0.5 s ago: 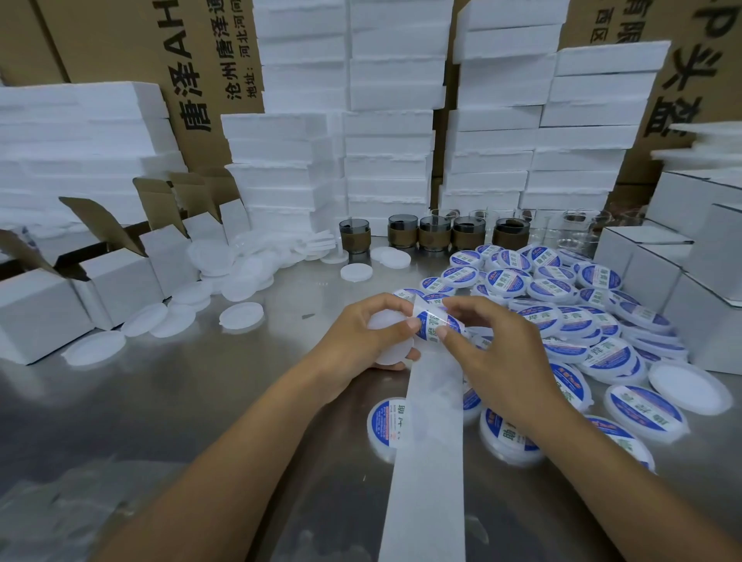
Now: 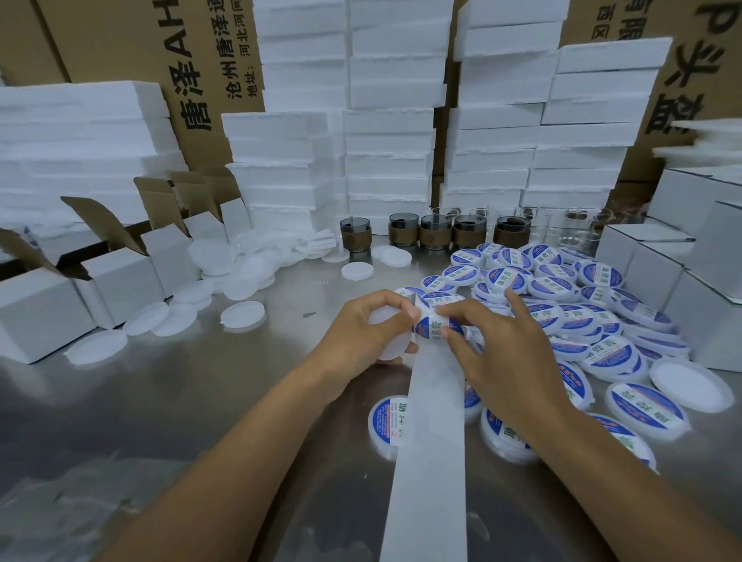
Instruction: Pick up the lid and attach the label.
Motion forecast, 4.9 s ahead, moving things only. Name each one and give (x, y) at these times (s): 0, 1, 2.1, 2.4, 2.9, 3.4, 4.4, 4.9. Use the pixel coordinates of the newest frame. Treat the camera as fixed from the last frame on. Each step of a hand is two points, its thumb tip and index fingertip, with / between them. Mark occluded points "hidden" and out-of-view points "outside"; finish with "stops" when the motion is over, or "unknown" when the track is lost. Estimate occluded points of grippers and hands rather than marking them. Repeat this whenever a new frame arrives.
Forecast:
round white plastic lid: (390, 333) (374, 326) (413, 334) (416, 335) (420, 337) (422, 339) (430, 344) (424, 341)
round blue and white label: (438, 316) (439, 250) (425, 312) (421, 330) (420, 334) (423, 337) (430, 343) (424, 340)
long white label backing strip: (429, 446) (428, 430) (424, 457) (426, 460) stops
left hand: (423, 303)/(421, 312) (399, 292)/(400, 297) (388, 286)/(448, 307) (387, 287)/(441, 311) (392, 288)/(438, 310) (427, 306)/(446, 309) (439, 334)/(459, 317) (430, 313)/(452, 315)
right hand: (444, 326)/(438, 308) (419, 342)/(419, 266) (424, 322)/(431, 315) (417, 333)/(421, 328) (423, 324)/(431, 326) (425, 326)/(433, 327) (447, 322)/(455, 337) (429, 316)/(449, 331)

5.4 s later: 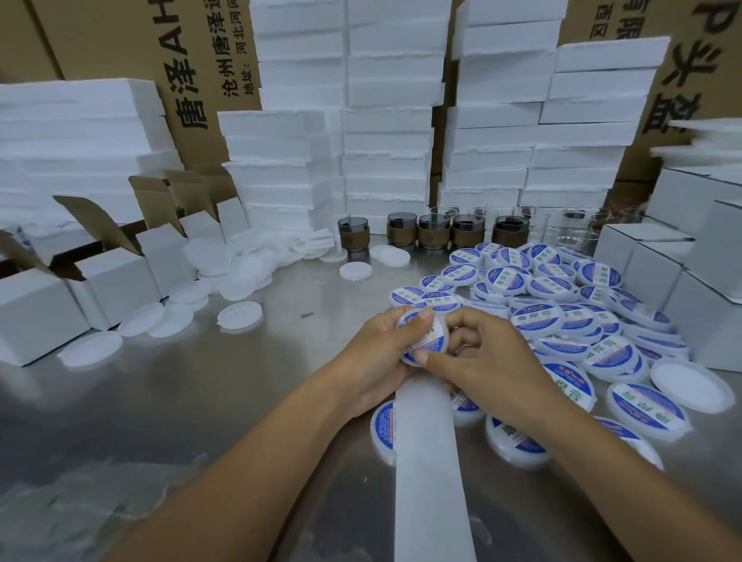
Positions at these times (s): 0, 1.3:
round white plastic lid: (422, 337) (492, 301)
round blue and white label: (422, 335) (492, 299)
long white label backing strip: (430, 463) (410, 456)
left hand: (435, 312)/(451, 321) (408, 307)/(419, 307)
right hand: (412, 352)/(421, 336) (508, 285)/(510, 283)

